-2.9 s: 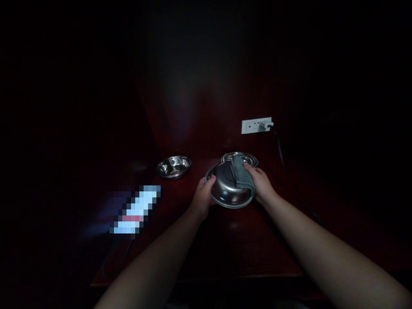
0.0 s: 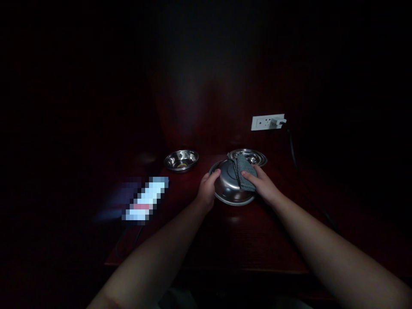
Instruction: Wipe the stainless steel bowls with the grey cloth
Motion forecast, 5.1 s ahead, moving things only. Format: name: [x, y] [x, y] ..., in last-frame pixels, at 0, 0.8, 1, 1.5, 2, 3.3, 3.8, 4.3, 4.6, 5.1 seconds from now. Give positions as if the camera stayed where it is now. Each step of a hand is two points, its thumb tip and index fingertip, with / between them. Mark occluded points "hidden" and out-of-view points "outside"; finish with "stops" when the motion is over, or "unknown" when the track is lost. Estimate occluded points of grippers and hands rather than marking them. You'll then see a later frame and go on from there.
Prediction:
right hand: [242, 172]/[244, 167] [242, 171]/[245, 171] [243, 169]/[246, 169] [246, 166]/[249, 165] [243, 169]/[247, 170] [249, 163]/[254, 165] [246, 166]/[251, 168] stops

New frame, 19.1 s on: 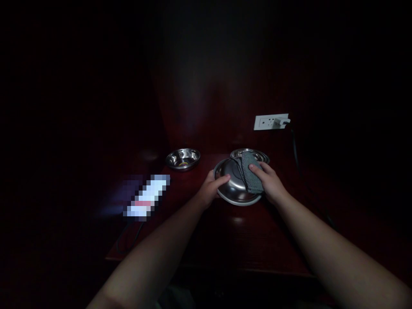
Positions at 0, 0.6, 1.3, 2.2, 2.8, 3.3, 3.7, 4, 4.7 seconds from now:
right hand: [249, 166]/[249, 165] [244, 169]/[243, 169] [243, 170]/[242, 170] [250, 165]/[249, 170] [250, 165]/[253, 171] [254, 162]/[254, 169] [257, 162]/[254, 166] [251, 165]/[251, 168] [250, 166]/[250, 169]

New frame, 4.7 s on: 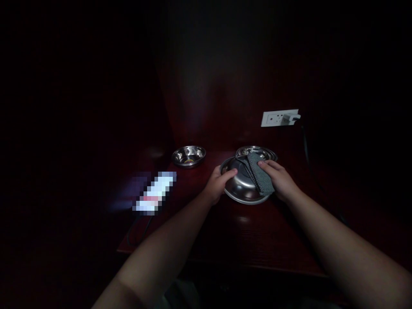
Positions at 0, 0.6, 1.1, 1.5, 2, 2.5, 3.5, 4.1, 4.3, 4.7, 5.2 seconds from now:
left hand: [237, 169]/[233, 166] [228, 165]/[224, 160] [229, 165]/[226, 161] [208, 159]/[229, 158] [231, 166]/[229, 164] [234, 169]/[234, 166] [233, 167]/[232, 168] [233, 169]/[231, 166] [232, 167]/[233, 168] stops

